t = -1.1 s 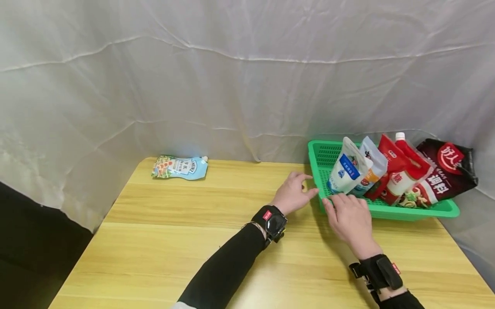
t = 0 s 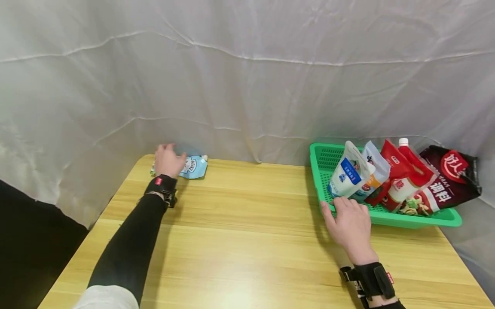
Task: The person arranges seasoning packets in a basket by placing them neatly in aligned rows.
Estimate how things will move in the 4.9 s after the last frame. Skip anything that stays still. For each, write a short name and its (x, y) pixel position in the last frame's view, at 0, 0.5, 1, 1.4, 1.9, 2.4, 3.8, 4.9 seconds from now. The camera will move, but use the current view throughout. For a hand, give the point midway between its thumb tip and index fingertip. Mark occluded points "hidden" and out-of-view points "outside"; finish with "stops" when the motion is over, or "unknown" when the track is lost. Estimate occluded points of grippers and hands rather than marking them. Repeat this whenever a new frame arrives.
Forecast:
light blue Heinz salad dressing pouch: (183, 167) (181, 166) (184, 164) (190, 163) (207, 160) (231, 167) (260, 179) (267, 190)
left hand: (182, 150) (164, 164) (166, 161) (171, 157) (184, 157) (204, 164) (234, 173) (243, 180)
right hand: (329, 207) (330, 208) (330, 208) (329, 207) (327, 202) (318, 191) (279, 180) (286, 181)

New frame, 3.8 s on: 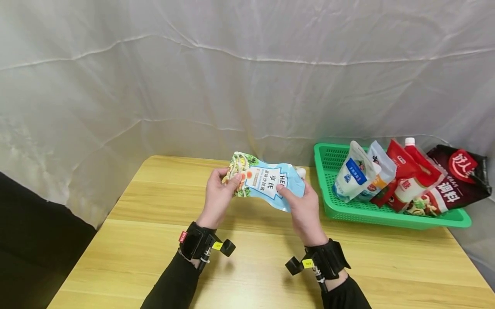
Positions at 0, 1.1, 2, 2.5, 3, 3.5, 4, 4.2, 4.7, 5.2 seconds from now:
light blue Heinz salad dressing pouch: (265, 180) (271, 190) (268, 181) (272, 176) (276, 178) (271, 190) (265, 191) (263, 186) (258, 182) (256, 186)
left hand: (238, 174) (247, 181) (244, 179) (246, 178) (249, 182) (255, 187) (255, 190) (252, 186) (251, 183) (249, 176)
right hand: (283, 181) (290, 182) (296, 173) (282, 178) (284, 178) (280, 187) (274, 189) (272, 188) (267, 192) (265, 195)

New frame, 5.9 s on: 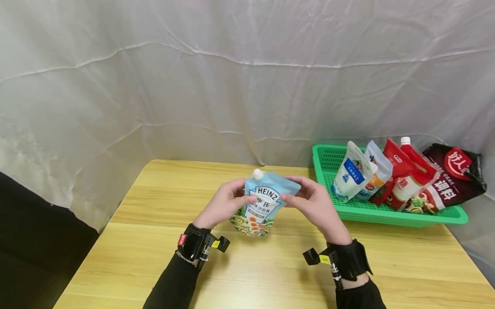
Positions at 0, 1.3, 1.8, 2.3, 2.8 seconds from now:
light blue Heinz salad dressing pouch: (261, 203) (341, 156) (347, 156) (339, 169) (338, 173)
left hand: (259, 195) (275, 169) (313, 184) (325, 190) (324, 191)
right hand: (283, 188) (362, 143) (368, 137) (352, 150) (351, 156)

